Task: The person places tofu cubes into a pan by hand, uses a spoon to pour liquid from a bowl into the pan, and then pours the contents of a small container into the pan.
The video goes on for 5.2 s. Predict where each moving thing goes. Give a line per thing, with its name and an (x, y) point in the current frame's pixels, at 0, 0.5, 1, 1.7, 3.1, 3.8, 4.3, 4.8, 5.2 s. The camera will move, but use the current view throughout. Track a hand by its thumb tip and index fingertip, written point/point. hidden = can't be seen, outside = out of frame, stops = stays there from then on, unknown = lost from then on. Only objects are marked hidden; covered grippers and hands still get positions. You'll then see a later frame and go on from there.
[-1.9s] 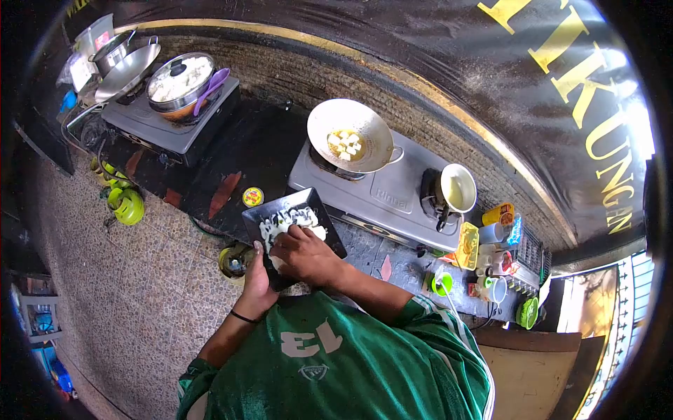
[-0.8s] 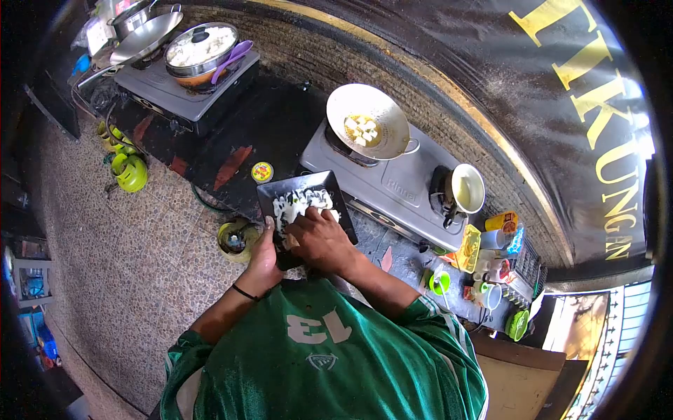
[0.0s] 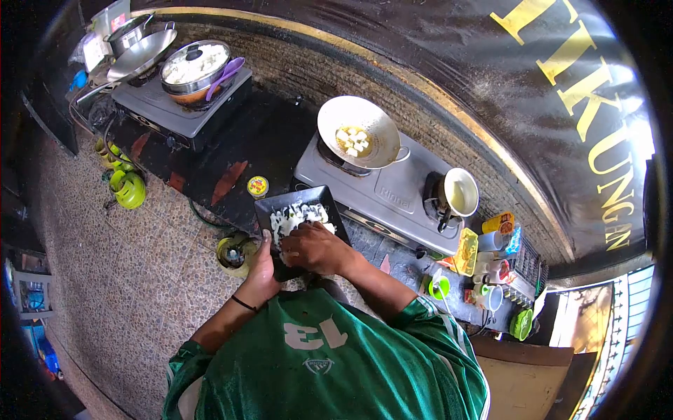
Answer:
black square plate: (302, 231) (305, 229) (311, 222) (291, 228) (280, 233) (289, 236) (292, 230) (303, 221) (295, 218)
handful of white tofu cubes: hidden hidden hidden (315, 225) (300, 231) (306, 231) (307, 224) (317, 218) (370, 138)
left hand: (265, 228)/(294, 228) (269, 230)/(296, 232) (277, 224)/(299, 225) (259, 228)/(288, 224) (243, 235)/(273, 232) (255, 235)/(283, 233) (259, 231)/(286, 228) (274, 223)/(299, 220) (265, 224)/(286, 219)
right hand: (291, 261)/(287, 248) (292, 259)/(283, 246) (298, 248)/(291, 237) (310, 231)/(309, 215) (302, 237)/(299, 220) (307, 241)/(308, 222) (310, 239)/(307, 221) (321, 227)/(317, 216) (372, 142)/(375, 137)

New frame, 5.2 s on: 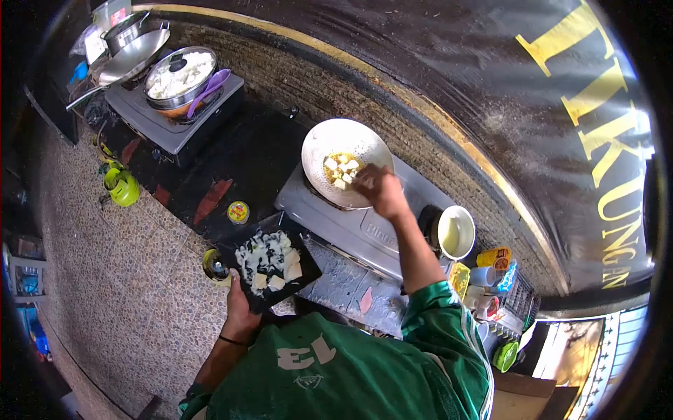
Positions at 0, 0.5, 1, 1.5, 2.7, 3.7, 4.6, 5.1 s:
black square plate: (267, 261) (245, 267) (243, 270) (241, 269) (261, 253) (266, 265) (262, 260) (263, 256)
handful of white tofu cubes: (354, 181) (345, 154) (340, 154) (342, 153) hidden hidden hidden hidden
left hand: (235, 267)/(259, 260) (214, 280)/(234, 267) (214, 282)/(234, 269) (209, 283)/(228, 270) (218, 268)/(243, 259) (219, 273)/(252, 271) (221, 272)/(252, 267) (226, 268)/(256, 262)
right hand: (356, 186)/(361, 179) (342, 148)/(345, 142) (336, 150)/(337, 146) (349, 149)/(341, 150) (321, 223)/(322, 202) (290, 288)/(284, 275) (287, 291)/(287, 281) (292, 281)/(287, 266)

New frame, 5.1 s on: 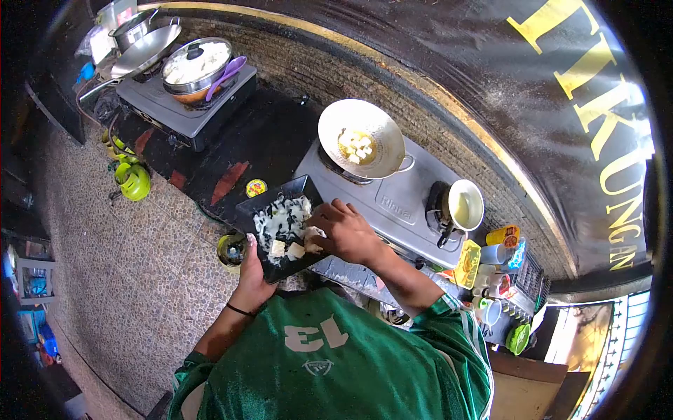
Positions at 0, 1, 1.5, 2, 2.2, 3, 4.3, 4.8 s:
black square plate: (284, 226) (224, 237) (214, 207) (222, 198) stops
green plastic bowl: hidden (437, 298) (437, 298) (437, 298) (437, 298) (437, 298) (431, 300) (429, 262)
long metal spatula spoon: hidden (442, 314) (442, 314) (442, 314) (442, 314) (434, 308) (447, 340) (424, 309)
left hand: (251, 232)/(279, 226) (197, 249)/(215, 236) (196, 215)/(209, 213) (234, 210)/(223, 202) (286, 245)/(284, 233) (391, 296)/(393, 290) (426, 293)/(425, 289) (423, 258)/(419, 244)
right hand: (316, 241)/(312, 226) (285, 250)/(289, 227) (326, 279)/(334, 260) (357, 293)/(370, 285) (380, 305)/(391, 306) (456, 327)/(456, 328) (451, 353)/(453, 354) (436, 328)/(439, 326)

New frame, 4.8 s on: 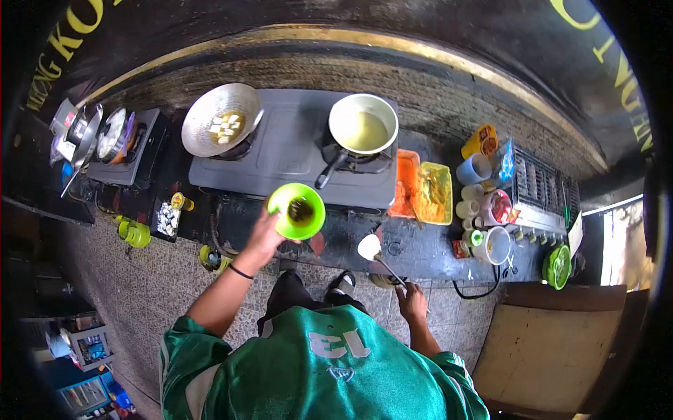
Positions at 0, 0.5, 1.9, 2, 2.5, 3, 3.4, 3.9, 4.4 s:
green plastic bowl: (297, 211) (200, 120) (226, 84) (223, 80) (185, 87) (172, 142) (286, 240) (408, 251) (418, 249)
long metal spatula spoon: (385, 265) (347, 246) (343, 267) (343, 268) (335, 258) (338, 255) (379, 275) (426, 320) (406, 290)
left hand: (280, 210)/(281, 195) (185, 124)/(185, 109) (214, 89)/(216, 70) (211, 84)/(213, 65) (176, 94)/(175, 76) (166, 150)/(172, 148) (275, 237)/(280, 236) (401, 252)/(400, 244) (357, 255)/(356, 243)
right hand: (398, 288)/(406, 284) (352, 270)/(364, 270) (340, 293)/(352, 298) (340, 296)/(352, 300) (336, 285)/(349, 286) (343, 279)/(357, 276) (382, 300)/(391, 303) (421, 343)/(427, 345) (413, 309)/(421, 305)

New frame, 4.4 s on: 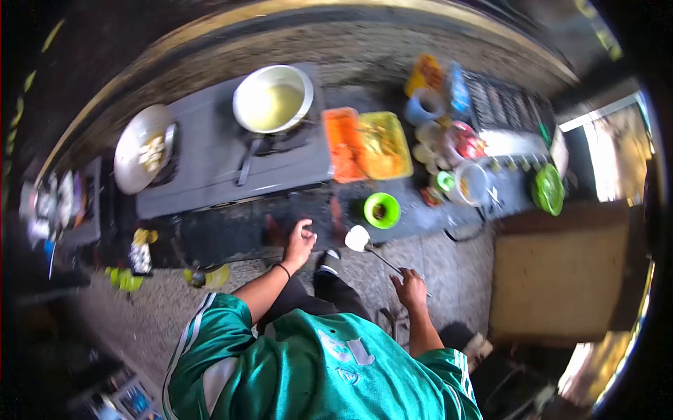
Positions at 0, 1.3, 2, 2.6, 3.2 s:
long metal spatula spoon: (380, 257) (336, 225) stops
small oil cup with yellow lid: (144, 236) (144, 236) (141, 237) (110, 231) (112, 205)
left hand: (315, 236)/(311, 223) (156, 256)/(148, 254) (147, 229)/(142, 235) (118, 234)/(112, 224) (113, 194)/(121, 192)
right hand: (392, 277)/(401, 270) (306, 255)/(313, 239) (275, 283)/(285, 270) (269, 252)/(276, 239) (269, 250)/(277, 238)

